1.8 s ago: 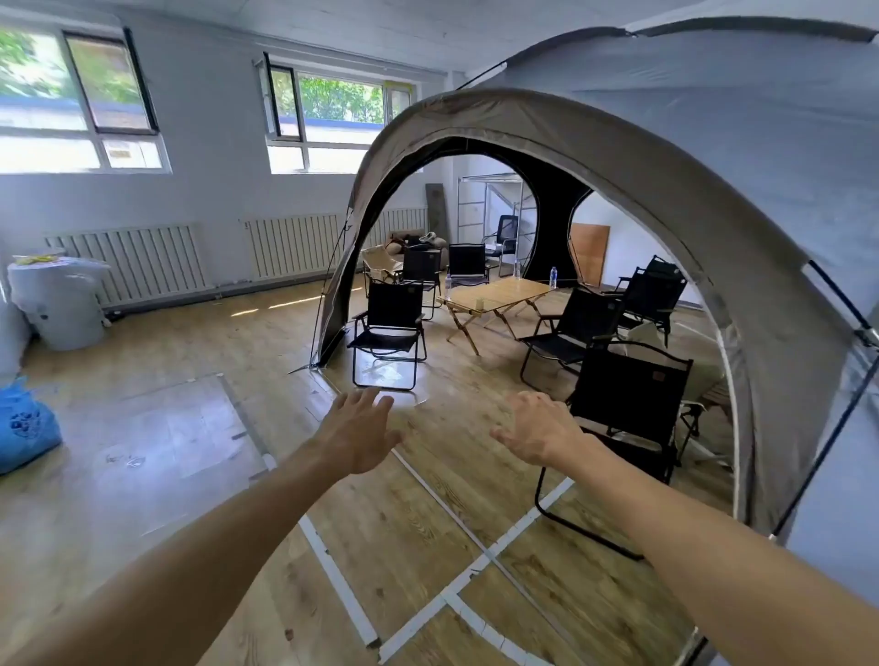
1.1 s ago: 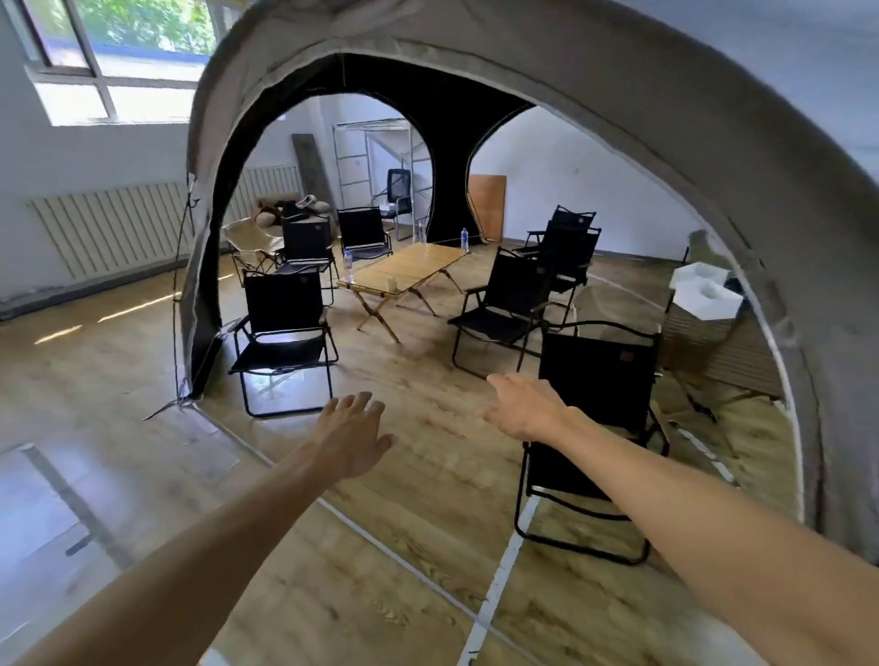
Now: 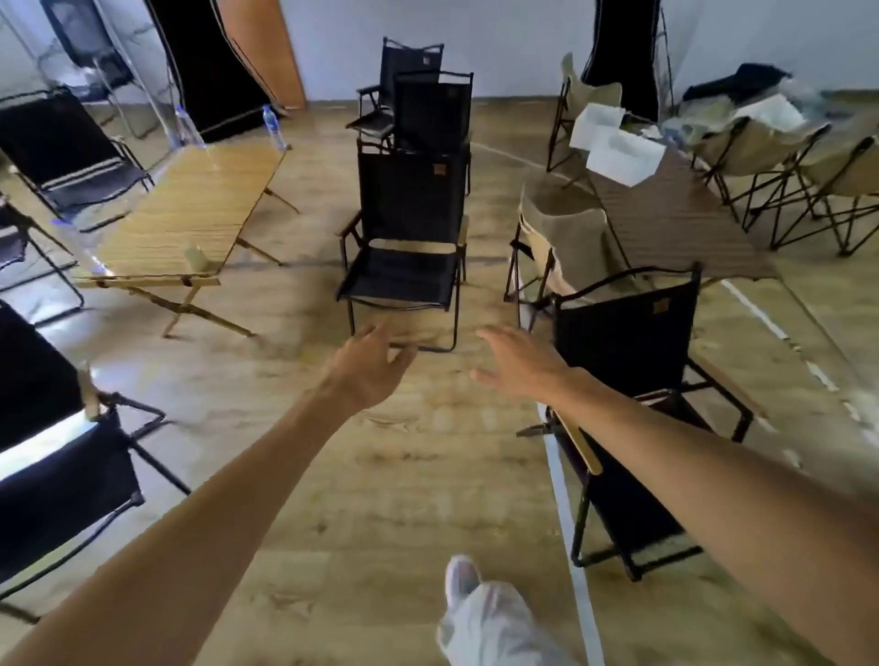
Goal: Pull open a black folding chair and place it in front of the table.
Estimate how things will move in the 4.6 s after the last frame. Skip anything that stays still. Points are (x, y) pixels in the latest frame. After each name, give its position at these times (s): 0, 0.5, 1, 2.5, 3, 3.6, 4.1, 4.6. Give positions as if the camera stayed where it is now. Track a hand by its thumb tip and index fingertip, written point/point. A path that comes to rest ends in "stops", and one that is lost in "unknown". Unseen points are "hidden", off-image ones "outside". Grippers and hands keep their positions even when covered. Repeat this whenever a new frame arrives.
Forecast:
black folding chair with wooden armrests: (407, 247) (407, 247) (407, 247) (380, 233) (358, 232) (355, 203) (361, 209) (337, 219)
left hand: (413, 346)/(396, 330) (396, 241)/(386, 246) (423, 221)/(418, 228) (396, 263)/(401, 260) (335, 271)/(339, 268) (398, 191)/(391, 203) (402, 195)/(394, 189) (365, 213)/(362, 202)
right hand: (473, 372)/(480, 331) (432, 252)/(443, 240) (437, 219)/(446, 218) (412, 259)/(414, 255) (350, 271)/(358, 266) (373, 193)/(374, 191) (389, 179)/(391, 183) (378, 196)/(369, 198)

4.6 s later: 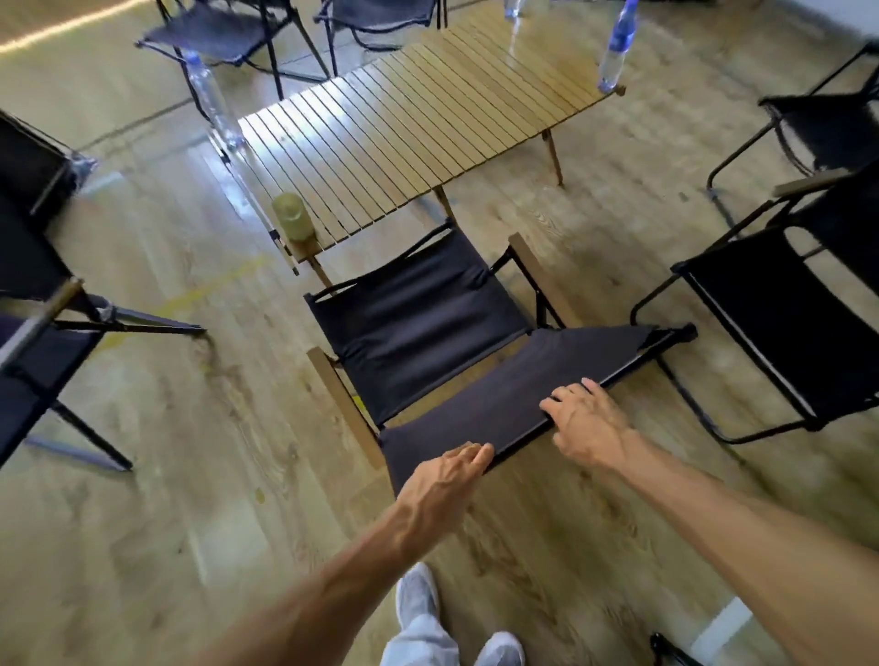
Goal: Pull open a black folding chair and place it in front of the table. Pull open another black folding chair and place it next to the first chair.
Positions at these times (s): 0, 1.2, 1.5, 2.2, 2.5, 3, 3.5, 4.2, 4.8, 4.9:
black folding chair with wooden armrests: (456, 373) (486, 354) (489, 336) (493, 333) (497, 331) (537, 306) stops
black folding chair with wooden armrests: (813, 299) (813, 299) (813, 299) (813, 299) (813, 299) (813, 299) (813, 299) (813, 299) outside outside
left hand: (456, 479)/(487, 436) (429, 443)/(422, 455) (429, 414)/(424, 425) (448, 414)/(440, 423) (465, 378)/(450, 387) (789, 281)/(752, 282) outside/(860, 288) outside outside outside
right hand: (553, 431)/(541, 404) (623, 324)/(623, 320) (620, 304)/(623, 303) (620, 279)/(629, 279) (629, 274)/(635, 272) (859, 233)/(853, 239) outside outside outside outside

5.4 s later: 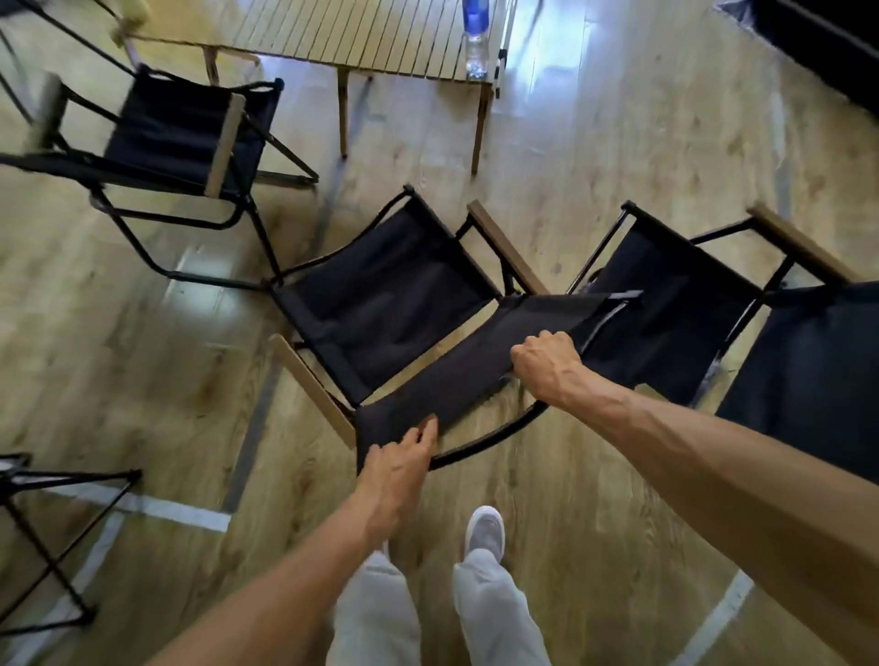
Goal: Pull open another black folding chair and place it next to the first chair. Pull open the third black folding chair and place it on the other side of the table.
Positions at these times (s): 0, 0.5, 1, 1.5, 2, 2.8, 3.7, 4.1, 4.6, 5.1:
black folding chair with wooden armrests: (429, 350) (407, 326) (413, 329) (386, 283) (357, 220) (348, 207) (355, 196) stops
black folding chair with wooden armrests: (735, 343) (735, 343) (735, 343) (735, 343) (735, 343) (735, 343) (735, 343) (735, 343) (735, 343) (741, 361)
left hand: (399, 466)/(429, 408) (287, 401)/(288, 377) (280, 362)/(264, 362) (226, 277)/(217, 282) (196, 173)/(188, 179) (185, 168)/(174, 173) (474, 213)/(463, 218) (814, 390)/(786, 385) outside outside
right hand: (522, 362)/(521, 362) (419, 407)/(441, 376) (511, 366)/(527, 375) (468, 316)/(483, 323) (410, 231)/(418, 243) (393, 215)/(400, 221) (624, 240)/(635, 239) outside outside outside

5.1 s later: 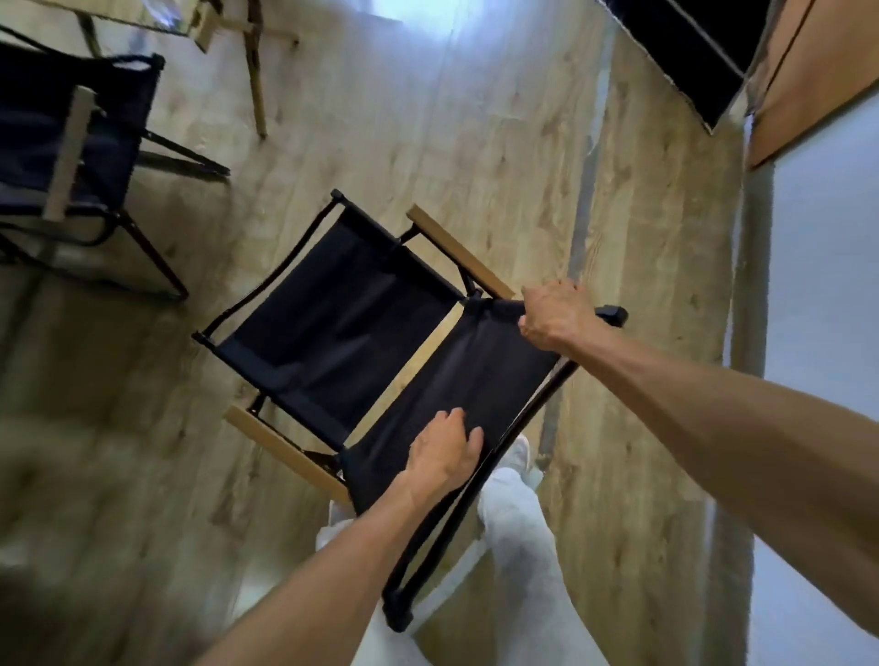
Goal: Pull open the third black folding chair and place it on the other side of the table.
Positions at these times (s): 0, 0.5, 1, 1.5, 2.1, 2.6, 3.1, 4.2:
black folding chair with wooden armrests: (405, 371) (402, 370) (404, 348) (406, 239) (434, 139) (437, 132) (409, 67) (395, 43)
left hand: (476, 426)/(461, 423) (405, 485)/(376, 493) (392, 441)/(370, 455) (378, 233)/(357, 251) (474, 24)/(468, 56) (515, 59)/(510, 61) outside outside
right hand: (528, 311)/(533, 301) (540, 316)/(552, 314) (536, 257)/(552, 263) (548, 118)/(555, 120) outside outside outside outside

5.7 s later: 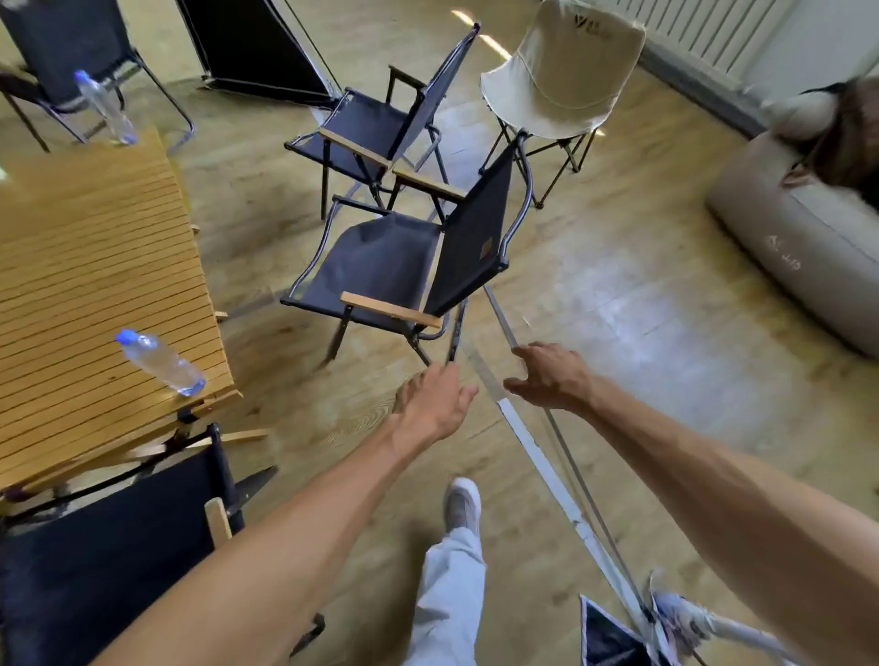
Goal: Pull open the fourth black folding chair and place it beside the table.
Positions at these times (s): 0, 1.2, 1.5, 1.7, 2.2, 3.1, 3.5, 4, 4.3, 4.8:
black folding chair with wooden armrests: (423, 272) (424, 273) (424, 280) (420, 277) (389, 279) (366, 277) (352, 275) (345, 279) (347, 278) (350, 273)
left hand: (475, 384)/(454, 386) (494, 212)/(470, 222) (475, 262)/(459, 279) (471, 259)/(461, 279) (465, 235)/(461, 249) (431, 234)/(424, 253) (404, 230)/(407, 228) (411, 234)/(416, 248) (409, 233)/(415, 248) (413, 225)/(422, 238)
right hand: (504, 380)/(516, 354) (513, 152)/(499, 154) (506, 154)/(497, 163) (490, 147)/(479, 156) (420, 136)/(411, 139) (384, 135)/(380, 141) (351, 133)/(354, 130) (362, 139)/(363, 146) (362, 140)/(357, 148) (365, 137)/(363, 143)

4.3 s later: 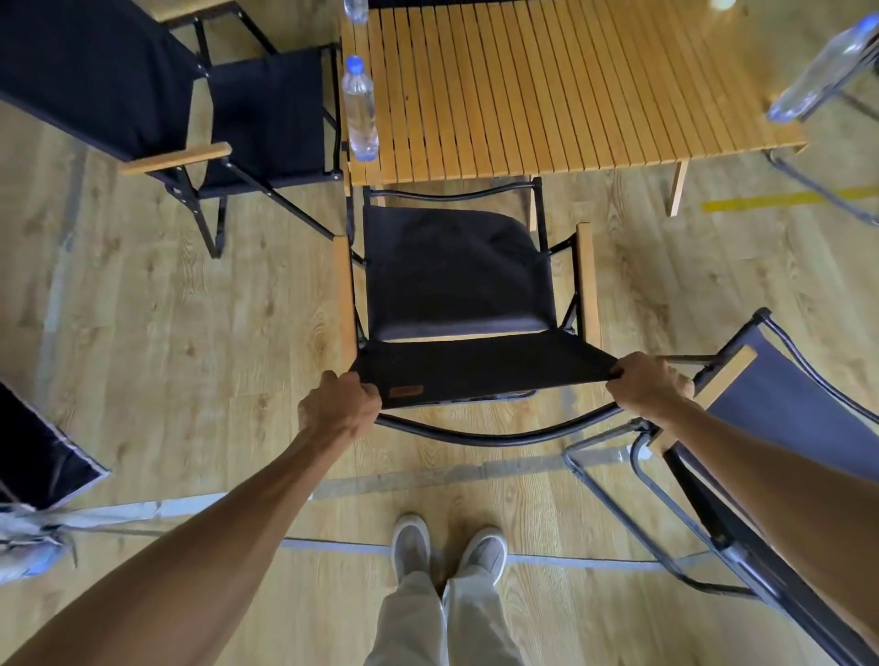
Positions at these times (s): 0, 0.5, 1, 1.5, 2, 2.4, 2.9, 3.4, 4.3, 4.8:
black folding chair with wooden armrests: (790, 439) (790, 439) (790, 439) (790, 439) outside outside outside outside outside outside
left hand: (359, 380)/(352, 388) (369, 391)/(361, 404) (382, 399)/(368, 411) (761, 529)/(730, 487) outside/(797, 594) (793, 652)/(799, 592) (773, 619)/(774, 559) (788, 488)/(777, 476) (833, 398)/(820, 399) (844, 408)/(837, 402)
right hand: (623, 379)/(618, 371) (634, 390)/(629, 385) (613, 405)/(629, 395) (842, 534)/(849, 497) outside outside outside outside outside outside

